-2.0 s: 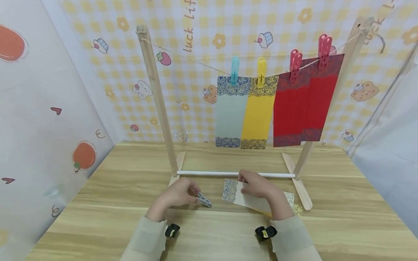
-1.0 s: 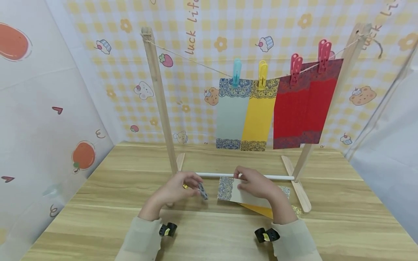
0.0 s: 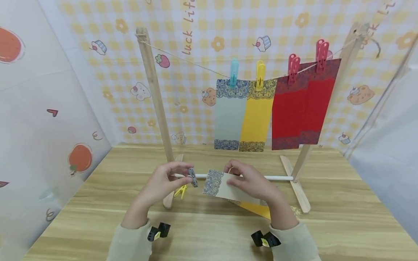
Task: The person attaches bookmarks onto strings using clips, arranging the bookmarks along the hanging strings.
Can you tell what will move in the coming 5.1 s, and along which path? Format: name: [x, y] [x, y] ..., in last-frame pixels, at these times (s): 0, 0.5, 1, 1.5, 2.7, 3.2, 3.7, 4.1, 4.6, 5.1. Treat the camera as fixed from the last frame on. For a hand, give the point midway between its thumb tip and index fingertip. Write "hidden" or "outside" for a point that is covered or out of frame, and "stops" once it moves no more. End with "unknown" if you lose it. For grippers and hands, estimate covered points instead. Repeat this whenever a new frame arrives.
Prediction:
gray clothespin: [193, 178] [187, 162] [182, 141] [179, 121] [187, 65] [196, 58] [199, 62] [199, 66] [199, 66] [202, 68]
cream bookmark with patterned ends: [238, 189] [228, 181] [219, 168] [213, 148] [208, 124] [208, 119] [207, 114] [205, 114] [206, 114] [204, 119]
left hand: [189, 175] [184, 158] [178, 136] [175, 116] [185, 54] [195, 46] [198, 50] [197, 56] [198, 56] [194, 57]
right hand: [223, 179] [218, 170] [216, 153] [216, 132] [216, 106] [219, 100] [216, 97] [213, 97] [214, 100] [219, 107]

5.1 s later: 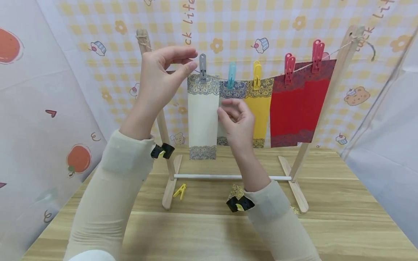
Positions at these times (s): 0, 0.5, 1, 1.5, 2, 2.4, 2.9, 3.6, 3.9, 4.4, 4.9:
yellow clothespin: [180, 191] [180, 191] [180, 191] [180, 191] [180, 191] [180, 191] [182, 189] [183, 190] [183, 188] [179, 184] [184, 176]
yellow bookmark with patterned ends: [237, 192] [237, 192] [237, 192] [237, 192] [237, 192] [261, 203] [262, 205] [263, 203] [264, 203] [262, 200] [258, 198]
left hand: [194, 56] [187, 83] [174, 123] [173, 153] [177, 175] [178, 188] [178, 198] [175, 198] [176, 195] [171, 189] [174, 179]
right hand: [218, 106] [235, 124] [245, 149] [239, 175] [241, 193] [243, 202] [243, 202] [244, 198] [247, 196] [244, 191] [241, 188]

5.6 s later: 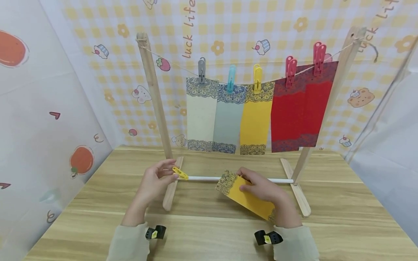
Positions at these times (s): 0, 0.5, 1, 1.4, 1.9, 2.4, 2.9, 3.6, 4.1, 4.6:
yellow clothespin: [180, 173] [181, 170] [178, 150] [173, 133] [168, 116] [163, 98] [164, 75] [162, 48] [164, 51] [163, 57]
yellow bookmark with patterned ends: [250, 198] [240, 196] [223, 191] [212, 181] [198, 170] [190, 154] [183, 141] [178, 124] [176, 113] [174, 108]
left hand: [174, 170] [175, 163] [171, 146] [167, 128] [164, 110] [161, 90] [163, 65] [161, 36] [163, 38] [161, 43]
right hand: [236, 185] [226, 183] [212, 179] [205, 170] [193, 157] [188, 139] [180, 124] [179, 106] [178, 96] [175, 90]

